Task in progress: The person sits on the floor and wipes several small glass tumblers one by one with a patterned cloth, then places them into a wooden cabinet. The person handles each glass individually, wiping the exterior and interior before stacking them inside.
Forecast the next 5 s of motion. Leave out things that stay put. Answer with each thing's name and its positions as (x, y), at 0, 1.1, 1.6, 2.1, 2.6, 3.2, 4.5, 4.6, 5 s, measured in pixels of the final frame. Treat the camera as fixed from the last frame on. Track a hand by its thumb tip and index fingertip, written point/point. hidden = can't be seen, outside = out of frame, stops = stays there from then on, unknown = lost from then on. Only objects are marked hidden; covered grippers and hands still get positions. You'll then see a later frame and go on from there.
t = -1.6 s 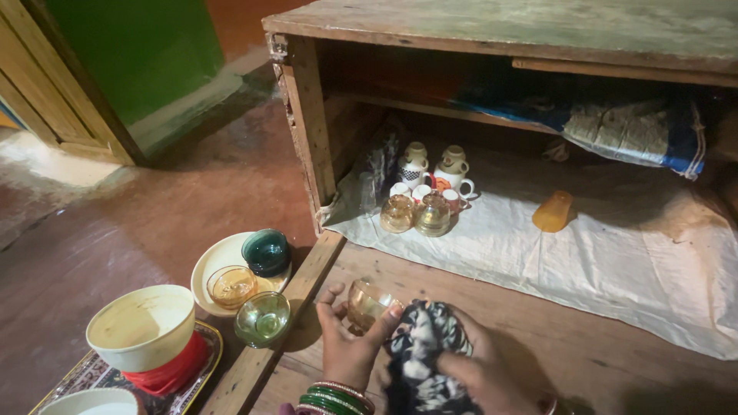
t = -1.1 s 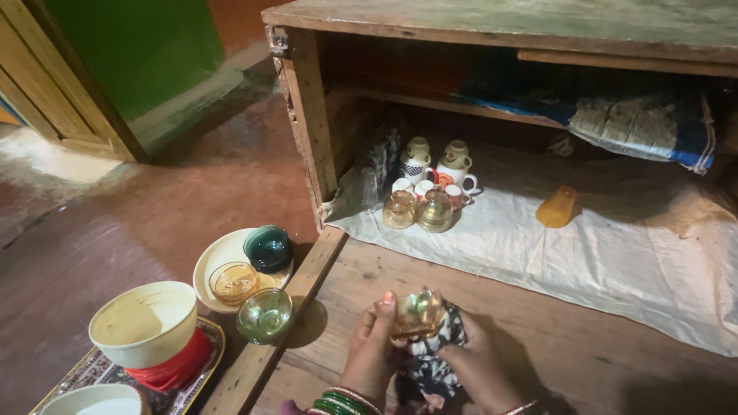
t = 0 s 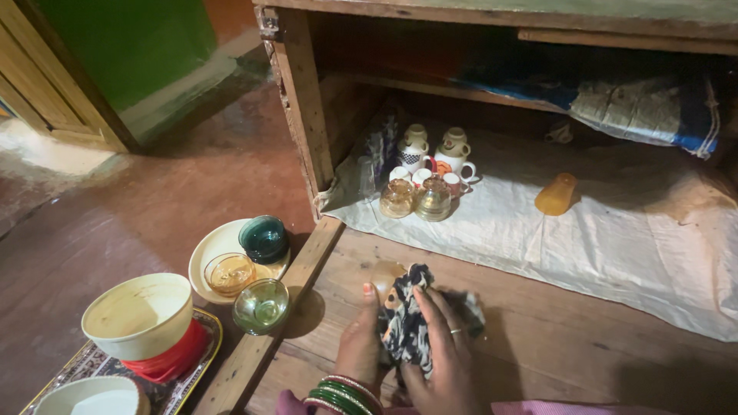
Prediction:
small amber glass bowl: (386, 282) (403, 304) (393, 301) (390, 302) (392, 306) (400, 317) (381, 293) (373, 291) (398, 294)
black and white patterned cloth: (412, 323) (442, 341) (423, 353) (412, 337) (409, 359) (439, 327) (417, 369) (421, 361) (417, 356)
left hand: (367, 289)/(402, 305) (390, 298)/(376, 299) (402, 303)/(404, 291) (396, 300)/(406, 296) (402, 312)/(384, 288) (425, 338)/(409, 294) (406, 308)/(375, 261) (393, 302)/(363, 268) (403, 308)/(395, 278)
right hand: (416, 356)/(420, 289) (444, 324)/(438, 286) (429, 350)/(411, 297) (434, 365)/(406, 323) (431, 374)/(413, 335) (440, 344)/(433, 296) (426, 366)/(397, 343) (434, 356)/(408, 338) (423, 376)/(416, 317)

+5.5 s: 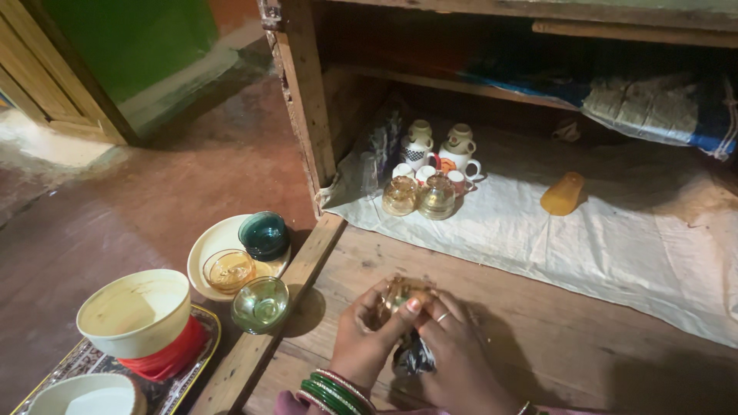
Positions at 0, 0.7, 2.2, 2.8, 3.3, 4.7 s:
small amber glass bowl: (406, 300) (397, 308) (376, 296) (409, 310) (417, 286) (438, 180)
black and white patterned cloth: (415, 349) (435, 312) (423, 344) stops
left hand: (412, 305)/(406, 282) (420, 324)/(412, 292) (404, 312)/(366, 261) (428, 336)/(394, 264) (438, 316)/(390, 269) (441, 196)/(420, 170)
right hand: (419, 353)/(407, 298) (441, 336)/(439, 286) (426, 342)/(436, 308) (441, 312)/(429, 299) (450, 297)/(441, 285) (452, 195)/(454, 183)

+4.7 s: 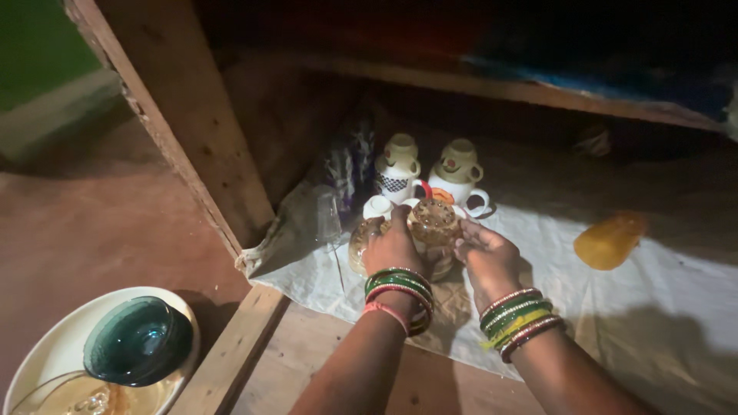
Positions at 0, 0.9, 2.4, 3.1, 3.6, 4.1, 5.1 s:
left hand: (440, 255)/(406, 210) (439, 255)/(406, 211) outside/(300, 354) outside outside outside outside
right hand: (457, 245)/(458, 224) (458, 245)/(458, 226) outside/(334, 352) outside outside outside outside

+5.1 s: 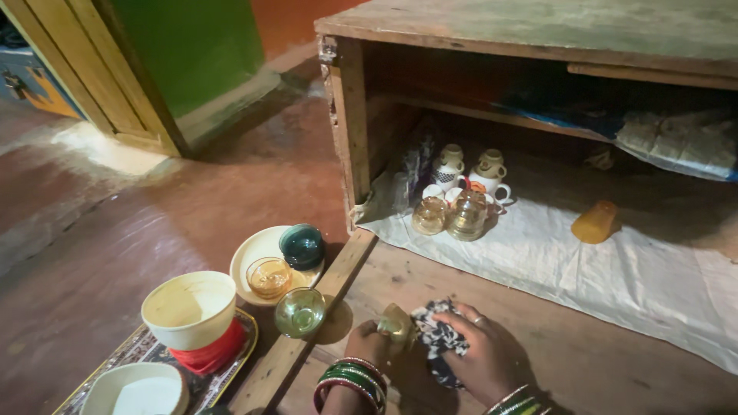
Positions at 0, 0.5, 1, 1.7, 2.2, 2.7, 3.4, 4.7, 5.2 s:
black and white patterned cloth: (442, 337) (449, 341) (455, 331) (471, 346) (452, 350) (436, 350) (437, 351) (478, 337) (468, 327)
small greenish glass bowl: (395, 325) (419, 329) (425, 307) (430, 317) (431, 317) (425, 306) (430, 305) (450, 314) (424, 294)
left hand: (384, 332)/(389, 331) (414, 339)/(424, 332) (419, 330)/(428, 322) (399, 301)/(416, 296) (424, 296)/(422, 293) (437, 308)/(419, 288) (444, 309)/(431, 285) (467, 344)/(447, 286) (426, 294)/(414, 293)
right hand: (451, 352)/(438, 313) (445, 344)/(435, 294) (454, 321)/(455, 286) (474, 321)/(460, 324) (443, 347)/(428, 326) (432, 360)/(428, 317) (434, 358)/(435, 315) (466, 315)/(466, 292) (468, 309)/(463, 294)

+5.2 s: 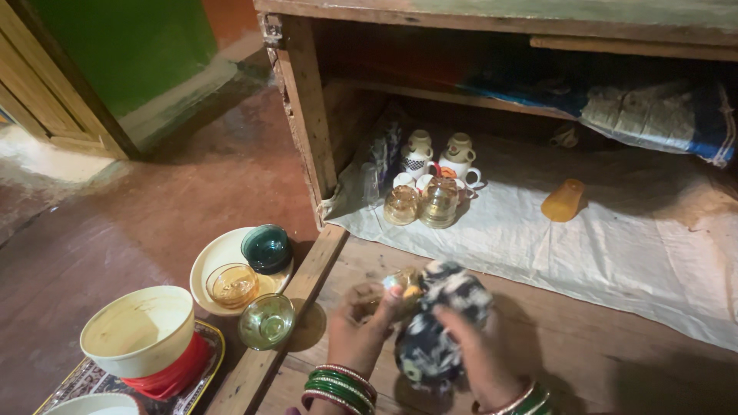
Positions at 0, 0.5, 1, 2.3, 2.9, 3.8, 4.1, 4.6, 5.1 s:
black and white patterned cloth: (441, 325) (432, 338) (422, 333) (433, 334) (438, 341) (396, 358) stops
small greenish glass bowl: (394, 293) (406, 289) (390, 281) (408, 291) (413, 292) (398, 284) (408, 283) (421, 251) (406, 209)
left hand: (396, 293)/(384, 291) (375, 290)/(408, 311) (360, 283)/(412, 290) (379, 291)/(417, 310) (384, 297)/(405, 299) (370, 288)/(411, 295) (378, 292)/(404, 297) (411, 271)/(390, 244) (400, 228)/(382, 202)
right hand: (439, 305)/(435, 289) (436, 310)/(428, 302) (419, 323)/(419, 275) (427, 318)/(420, 291) (435, 321)/(432, 309) (398, 316)/(403, 279) (402, 310)/(412, 270) (415, 270)/(427, 240) (398, 226)/(414, 197)

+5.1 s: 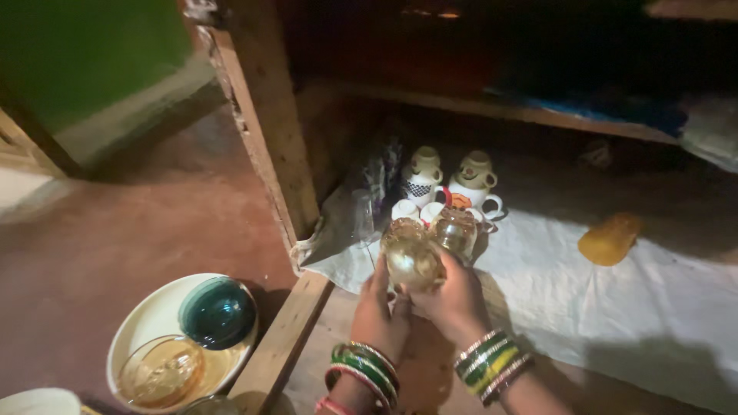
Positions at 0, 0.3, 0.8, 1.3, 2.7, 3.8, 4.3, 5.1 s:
small greenish glass bowl: (414, 262) (400, 222) (400, 229) (398, 235) (399, 248) stops
left hand: (405, 290)/(380, 250) (397, 248)/(371, 220) (411, 247)/(382, 232) (415, 254)/(390, 249) outside/(254, 367) outside outside outside
right hand: (403, 287)/(425, 243) (393, 245)/(415, 201) (404, 248)/(414, 219) (408, 248)/(412, 221) outside/(250, 365) outside outside/(341, 412) outside

